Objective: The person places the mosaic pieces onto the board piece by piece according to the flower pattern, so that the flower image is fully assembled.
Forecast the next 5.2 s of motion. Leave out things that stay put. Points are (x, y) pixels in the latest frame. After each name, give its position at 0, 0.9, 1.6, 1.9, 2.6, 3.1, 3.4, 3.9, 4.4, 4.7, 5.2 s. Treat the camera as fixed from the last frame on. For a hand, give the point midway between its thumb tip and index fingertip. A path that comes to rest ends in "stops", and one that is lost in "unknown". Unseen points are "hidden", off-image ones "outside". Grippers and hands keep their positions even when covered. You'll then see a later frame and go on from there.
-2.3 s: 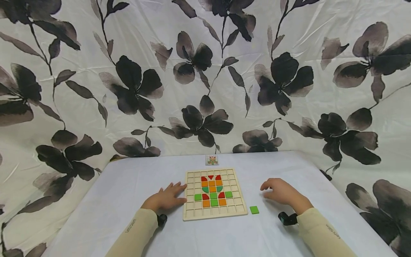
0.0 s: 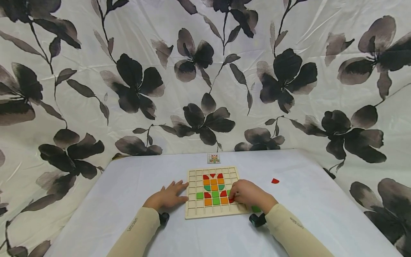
red quarter-circle mosaic piece: (275, 181) hidden (275, 181) (274, 181) (246, 185) (220, 192) (207, 197) (199, 200) stops
right hand: (225, 198) (251, 182) (266, 182) (265, 183) (236, 187) (209, 195) (197, 200) (190, 201) (192, 203) (196, 201) (229, 195)

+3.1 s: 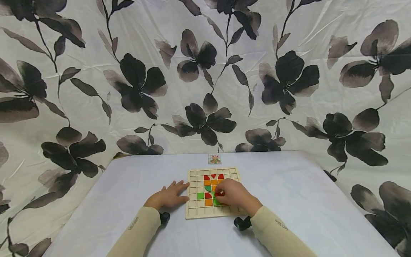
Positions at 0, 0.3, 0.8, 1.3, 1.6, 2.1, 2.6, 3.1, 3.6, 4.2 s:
red quarter-circle mosaic piece: (221, 193) (208, 197) (200, 200) stops
green square mosaic piece: (257, 210) (257, 210) (257, 210) (257, 210) (257, 210) (257, 210) (257, 210) (256, 209) (241, 207) (220, 209)
right hand: (210, 196) (198, 200) (191, 201) (193, 203) (197, 201) (230, 196) (250, 210) (248, 209) (233, 206) (214, 211)

